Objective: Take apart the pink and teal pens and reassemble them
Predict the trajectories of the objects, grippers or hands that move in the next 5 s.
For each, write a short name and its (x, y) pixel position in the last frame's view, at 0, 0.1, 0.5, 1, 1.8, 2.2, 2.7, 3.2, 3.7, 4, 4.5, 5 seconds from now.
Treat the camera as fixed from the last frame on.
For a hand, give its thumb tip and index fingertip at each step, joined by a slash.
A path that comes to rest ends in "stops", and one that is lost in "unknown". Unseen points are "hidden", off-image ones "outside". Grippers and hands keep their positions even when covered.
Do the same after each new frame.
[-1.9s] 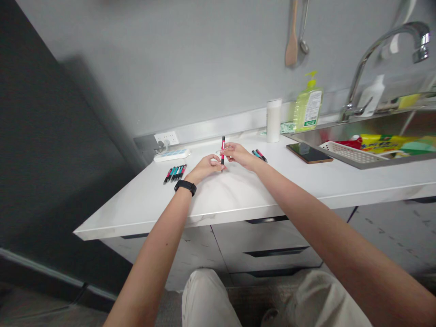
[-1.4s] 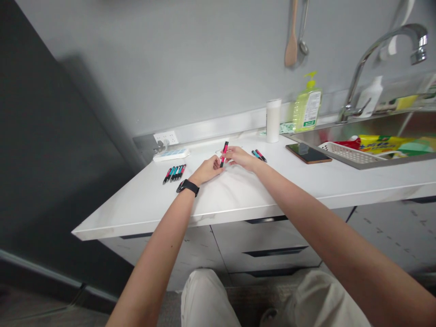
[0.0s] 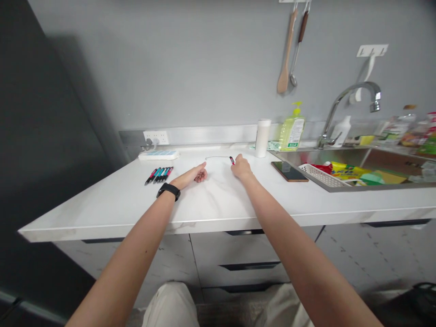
pink pen barrel: (169, 173) (169, 173) (169, 173) (169, 173) hidden hidden (173, 170) (191, 161) (210, 167) (215, 164) (208, 164) (209, 173)
left hand: (208, 162)/(206, 180) (209, 162)/(206, 180) (212, 177)/(203, 181) (213, 177)/(203, 181) (186, 161)/(184, 164) (175, 174)/(168, 173) (171, 175)/(166, 173) (191, 164)/(188, 166) (208, 176)/(207, 175) (207, 171)/(206, 175) (199, 156)/(204, 173) (207, 172)/(205, 174)
right hand: (236, 166)/(236, 160) (237, 165)/(237, 159) (235, 163)/(232, 161) (235, 170)/(235, 167) (226, 169)/(222, 169) (218, 176)/(213, 177) (218, 176)/(213, 177) (216, 174)/(212, 174) (211, 160)/(214, 160) (218, 157)/(222, 155) (219, 164)/(220, 161) (217, 170)/(215, 166)

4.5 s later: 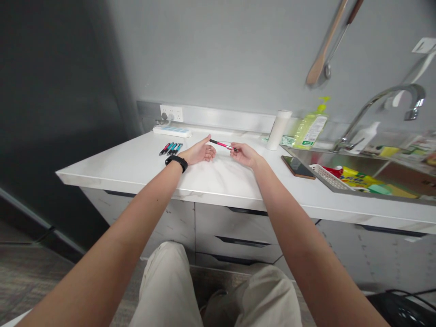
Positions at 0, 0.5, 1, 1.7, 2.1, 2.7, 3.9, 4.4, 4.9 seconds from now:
left hand: (214, 135)/(215, 152) (218, 152)/(216, 154) (216, 152)/(217, 148) (219, 151)/(215, 153) (216, 153)/(215, 147) (218, 145)/(215, 150) (217, 149)/(214, 148) stops

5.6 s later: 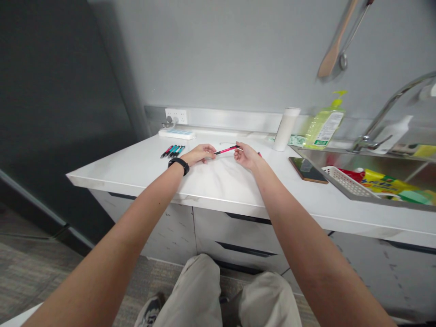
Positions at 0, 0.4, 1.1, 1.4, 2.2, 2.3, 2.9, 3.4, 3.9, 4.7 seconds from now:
right hand: (235, 143)/(236, 145) (235, 146)/(237, 146) (235, 146)/(235, 147) (234, 146)/(234, 148) (233, 145)/(233, 149) (233, 145)/(233, 148) (232, 149)/(233, 149) (233, 152)/(235, 146) stops

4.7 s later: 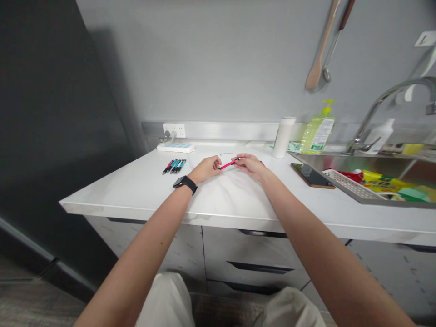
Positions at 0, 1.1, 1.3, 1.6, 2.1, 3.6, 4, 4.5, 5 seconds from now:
pink pen barrel: (229, 164) (232, 160) (235, 161) (240, 162) (240, 161) (225, 169) stops
black pen tip section: hidden (220, 168) (216, 168) (214, 170) (215, 170) (213, 160) (221, 161) (217, 166) (216, 167)
thin white ink refill: hidden (223, 166) (224, 168) (223, 171) (223, 170) (219, 154) (228, 157) (239, 153) (232, 158)
left hand: (222, 172)/(221, 167) (218, 168)/(220, 172) (216, 171)/(221, 171) (213, 173)/(217, 173) (213, 174)/(217, 173) (215, 161)/(216, 160) (222, 166)/(221, 160) (220, 168)/(218, 162) (221, 169)/(221, 169)
right hand: (236, 164)/(237, 157) (238, 159)/(240, 153) (241, 159)/(243, 153) (244, 160)/(246, 153) (244, 158)/(245, 151) (226, 174)/(227, 168) (224, 160)/(223, 162) (236, 153)/(236, 154) (231, 156)/(232, 157)

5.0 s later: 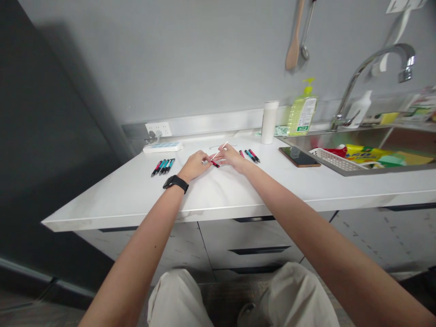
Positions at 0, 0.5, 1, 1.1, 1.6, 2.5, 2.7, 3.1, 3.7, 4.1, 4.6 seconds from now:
pink pen barrel: (214, 163) (214, 163) (212, 162) (212, 162) (213, 162) (217, 149) (215, 148) (216, 157) (215, 155) (215, 162) (215, 163)
black pen tip section: (205, 162) (199, 161) (194, 161) (194, 161) (196, 161) (202, 164) stops
thin white ink refill: (220, 151) (222, 159) hidden hidden hidden hidden hidden hidden hidden hidden hidden
left hand: (211, 163)/(210, 163) (209, 167)/(206, 166) (192, 165)/(194, 163) (192, 164)/(194, 162) (193, 165)/(197, 166) (201, 167)/(201, 162) stops
right hand: (219, 149)/(220, 150) (217, 155)/(217, 149) (211, 168)/(212, 165) (212, 166)/(212, 165) (216, 166)/(214, 166) (223, 150)/(223, 150) (223, 151)/(223, 149) (222, 149)/(222, 147) (221, 156)/(223, 150) (222, 164)/(221, 161) (223, 161)/(220, 160)

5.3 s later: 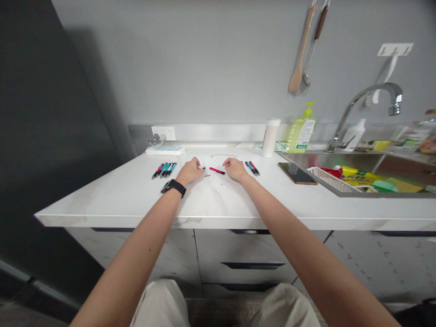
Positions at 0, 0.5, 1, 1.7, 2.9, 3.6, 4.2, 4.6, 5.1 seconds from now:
left hand: (202, 171)/(201, 167) (202, 171)/(204, 167) (205, 169)/(209, 168) (206, 169)/(209, 169) (204, 173)/(203, 168) (204, 171)/(207, 168) (203, 171)/(204, 169) (202, 172)/(204, 170) (208, 166)/(210, 165)
right hand: (229, 169)/(222, 167) (211, 176)/(209, 178) (218, 166)/(217, 169) (218, 167)/(216, 168) (227, 167)/(224, 168) (220, 172)/(220, 171) (217, 172)/(218, 172) (219, 176)/(217, 178) (219, 154)/(218, 152)

